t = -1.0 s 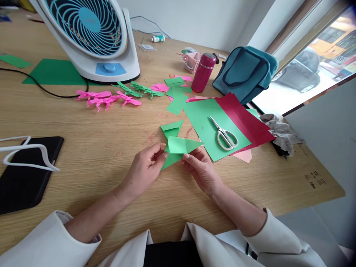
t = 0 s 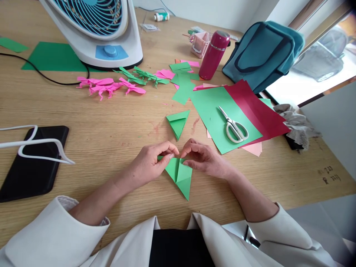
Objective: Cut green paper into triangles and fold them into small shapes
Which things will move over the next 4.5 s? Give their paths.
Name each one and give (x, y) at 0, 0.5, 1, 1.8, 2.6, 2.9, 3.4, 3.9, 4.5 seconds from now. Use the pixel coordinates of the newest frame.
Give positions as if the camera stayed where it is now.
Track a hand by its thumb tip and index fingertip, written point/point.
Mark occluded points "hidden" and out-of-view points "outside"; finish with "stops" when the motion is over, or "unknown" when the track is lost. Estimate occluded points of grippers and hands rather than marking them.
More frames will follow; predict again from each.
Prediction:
green folded paper triangle: (180, 173) (176, 173) (173, 176) (180, 171) (190, 175) (190, 177) (190, 175) (191, 170) (189, 172)
left hand: (172, 155)/(178, 156) (162, 136)/(166, 140) (164, 141)/(166, 140) (172, 162)/(176, 160) (179, 175)/(183, 173) (183, 180)/(184, 172) (184, 178)/(184, 168) (184, 176)/(181, 169) (170, 169)/(172, 167)
right hand: (183, 164)/(180, 160) (186, 168)/(188, 170) (188, 173)/(186, 173) (184, 172)/(181, 168) (188, 165)/(186, 166) (194, 173)/(188, 171) (197, 168)/(195, 173) (199, 167)/(198, 163) (193, 166)/(202, 166)

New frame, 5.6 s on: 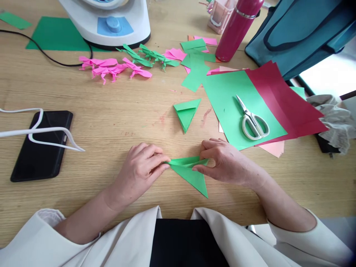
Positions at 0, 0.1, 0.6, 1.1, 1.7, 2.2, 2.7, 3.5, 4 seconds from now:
left hand: (167, 163)/(169, 162) (166, 162)/(167, 162) (165, 160)/(165, 162) (164, 160)/(161, 163) (165, 181)/(180, 173) (166, 187)/(181, 176) (166, 191)/(181, 173) (167, 189)/(181, 172) (170, 186)/(181, 174)
right hand: (194, 168)/(206, 167) (194, 167)/(207, 167) (195, 162)/(209, 166) (195, 163)/(210, 166) (195, 162)/(208, 166) (197, 159)/(206, 163) (197, 158)/(207, 163) (200, 158)/(204, 161) (198, 164)/(197, 171)

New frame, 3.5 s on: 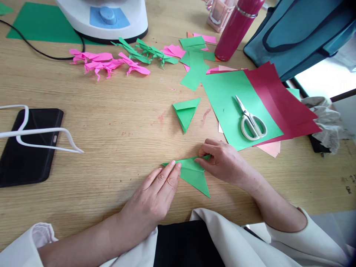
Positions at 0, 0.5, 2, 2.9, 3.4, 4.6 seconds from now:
green folded paper triangle: (191, 172) (190, 172) (201, 174) (198, 169) stops
left hand: (166, 191)/(181, 173) (170, 188)/(181, 175) (183, 158)/(182, 158) (185, 158)/(180, 155) (183, 157)/(181, 156) (175, 153)/(179, 150)
right hand: (199, 159)/(204, 161) (198, 165)/(197, 172) (204, 168)/(203, 167) (205, 162)/(206, 166) stops

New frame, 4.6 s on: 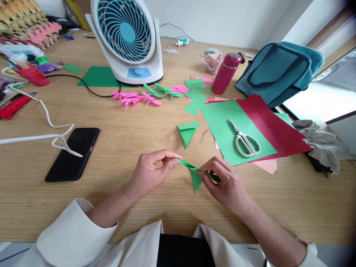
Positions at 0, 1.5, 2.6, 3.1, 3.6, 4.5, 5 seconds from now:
green folded paper triangle: (195, 175) (194, 178) (189, 182) (187, 184) (187, 184) (187, 190) (190, 195)
left hand: (176, 161)/(180, 160) (175, 164)/(177, 166) (191, 175)/(183, 174) (187, 168)/(183, 170) (185, 164)/(182, 170) (184, 163)/(175, 172) (187, 167)/(178, 176)
right hand: (202, 171)/(203, 175) (201, 173)/(202, 177) (192, 177)/(196, 179) (192, 177)/(199, 183) (192, 178)/(199, 184) (189, 180)/(195, 184) (188, 181)/(195, 187)

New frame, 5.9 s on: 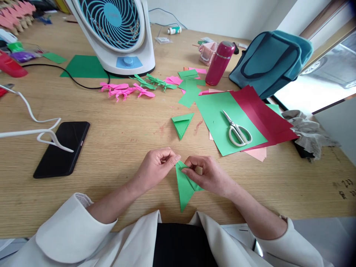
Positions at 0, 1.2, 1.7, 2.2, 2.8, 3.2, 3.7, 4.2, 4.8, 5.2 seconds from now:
green folded paper triangle: (186, 185) (184, 182) (185, 179) (186, 178) (188, 178) (189, 178) (189, 178) (189, 178) (189, 176) (190, 174)
left hand: (181, 156)/(171, 168) (178, 167)/(177, 171) (172, 169)/(170, 173) (173, 170)/(179, 170) (166, 179)/(182, 172) (166, 180)/(186, 175) (167, 182)/(188, 176) (169, 184)/(186, 176) (181, 200)/(185, 174) (182, 200)/(186, 174)
right hand: (184, 171)/(189, 176) (188, 177)/(186, 176) (193, 172)/(192, 168) (194, 168)/(199, 171) (195, 164)/(199, 169) (194, 164)/(197, 168) (195, 163)/(197, 166) (194, 163)/(197, 166) (198, 161)/(199, 165) (201, 180)/(195, 175)

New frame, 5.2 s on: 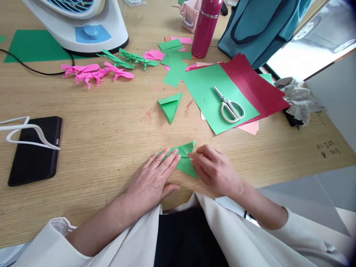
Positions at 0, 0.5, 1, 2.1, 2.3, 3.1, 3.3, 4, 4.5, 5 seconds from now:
left hand: (179, 183)/(180, 158) (179, 184)/(181, 157) (179, 186)/(181, 158) (186, 185)/(188, 156) (186, 186)/(188, 157) (186, 185)/(187, 157) stops
right hand: (195, 161)/(189, 157) (192, 171)/(185, 158) (194, 170)/(188, 159) (197, 167)/(190, 157) (196, 168)/(189, 157) (195, 163)/(198, 144) (191, 168)/(187, 148) (191, 161)/(194, 141) (186, 168)/(185, 146) (186, 171)/(184, 150)

